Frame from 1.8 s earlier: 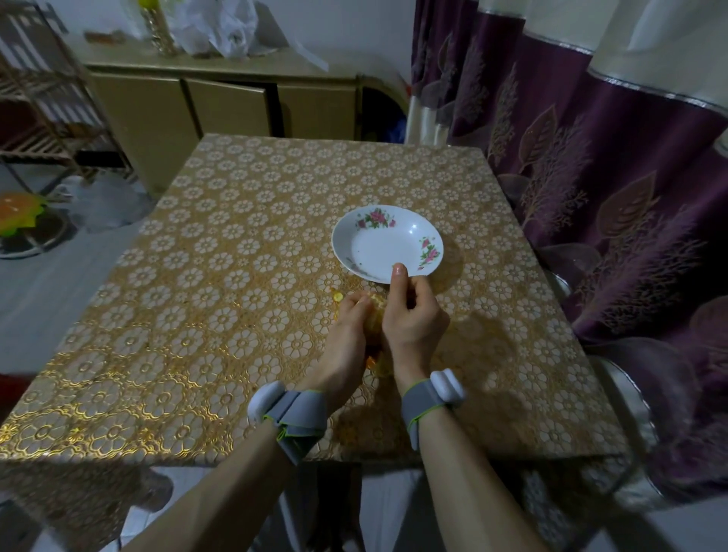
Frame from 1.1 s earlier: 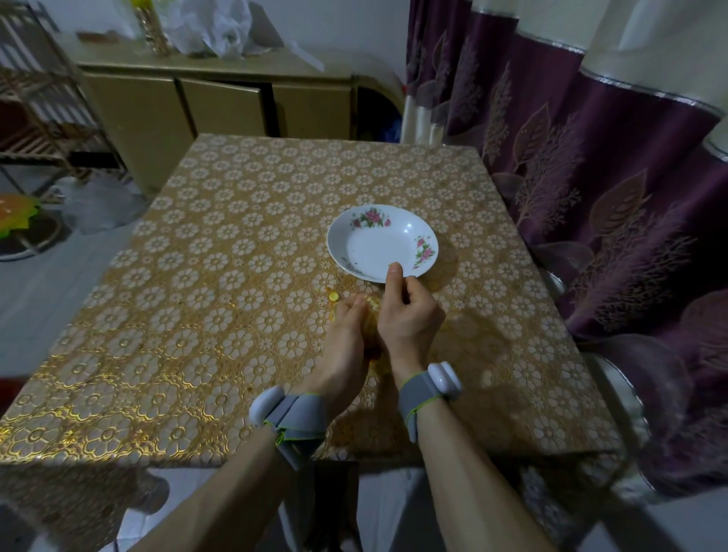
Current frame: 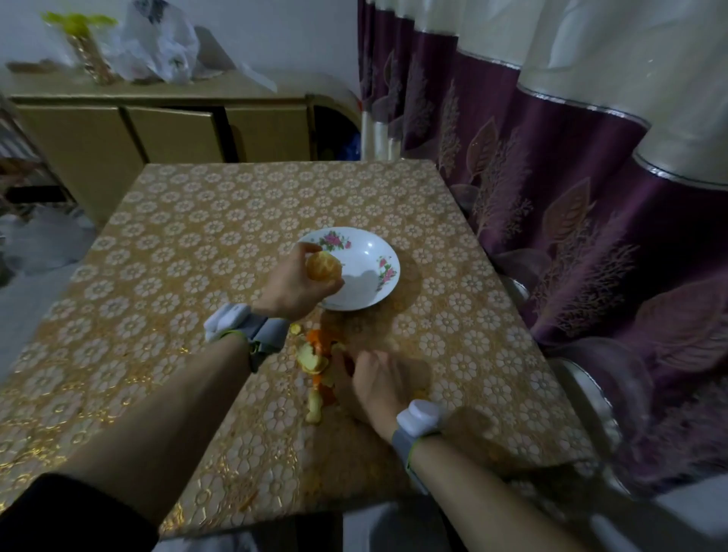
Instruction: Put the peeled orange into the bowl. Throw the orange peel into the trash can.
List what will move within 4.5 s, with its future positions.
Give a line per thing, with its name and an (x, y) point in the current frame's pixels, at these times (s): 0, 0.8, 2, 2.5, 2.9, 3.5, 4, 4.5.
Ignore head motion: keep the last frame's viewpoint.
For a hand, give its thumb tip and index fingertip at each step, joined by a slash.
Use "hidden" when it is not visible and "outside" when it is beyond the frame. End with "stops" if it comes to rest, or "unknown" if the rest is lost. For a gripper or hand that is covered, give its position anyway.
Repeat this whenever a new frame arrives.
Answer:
peeled orange: (323, 267) (339, 264) stops
handful of orange peel scraps: (317, 376) (321, 374) (336, 392) (331, 375) (338, 353) (348, 323) (128, 353) outside
handful of orange peel scraps: (311, 354) (311, 354) (315, 370) (325, 371) (247, 378) (104, 391) outside outside
left hand: (344, 276)/(317, 246) (348, 275)/(335, 242) (329, 397)/(327, 341) (326, 385)/(324, 366) (328, 367)/(320, 357) (217, 332)/(235, 353) outside outside
right hand: (345, 350)/(352, 363) (340, 341)/(344, 365) (332, 415)/(349, 344) (339, 378)/(336, 361) (332, 381)/(336, 367) (357, 307)/(350, 333) (105, 327)/(94, 344) outside

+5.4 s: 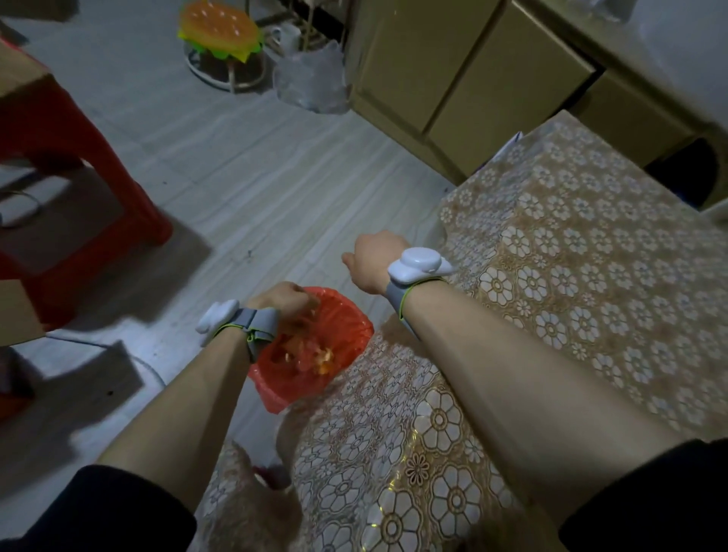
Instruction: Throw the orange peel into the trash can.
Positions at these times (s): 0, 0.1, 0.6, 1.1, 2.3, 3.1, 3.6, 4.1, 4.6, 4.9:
left hand: (316, 305)/(312, 314) (314, 304)/(312, 312) (306, 305)/(310, 301) (308, 295)/(316, 290) outside outside/(709, 536) outside outside outside outside
right hand: (348, 252)/(364, 255) (353, 250)/(362, 250) (356, 254)/(363, 255) (360, 237)/(371, 248) outside outside outside outside outside outside

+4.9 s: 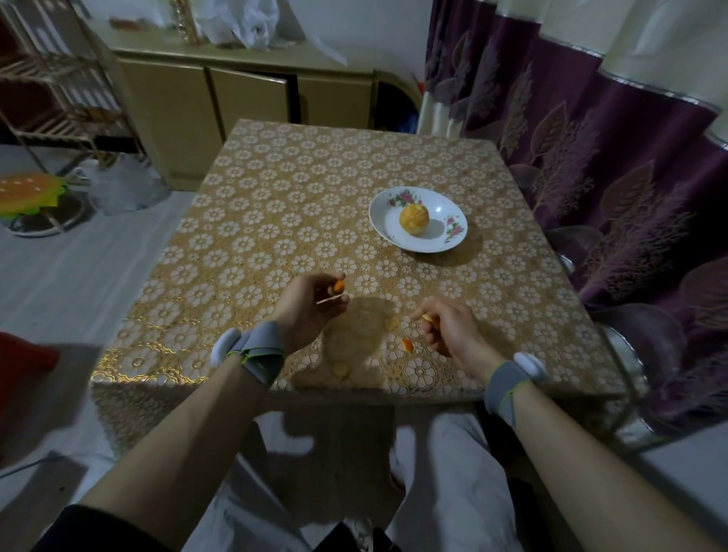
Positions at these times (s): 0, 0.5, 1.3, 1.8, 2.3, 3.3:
large piece of orange peel: (429, 321) hidden hidden (341, 247) (224, 252) (153, 307)
left hand: (335, 281)/(347, 280) (373, 316)/(377, 312) (312, 272)/(316, 282) (251, 263)/(257, 266) (133, 248)/(136, 247) (114, 268)/(129, 272)
right hand: (428, 308)/(414, 318) (408, 318)/(411, 335) (402, 317)/(404, 315) (328, 240)/(331, 243) (199, 235)/(204, 236) (141, 247)/(152, 252)

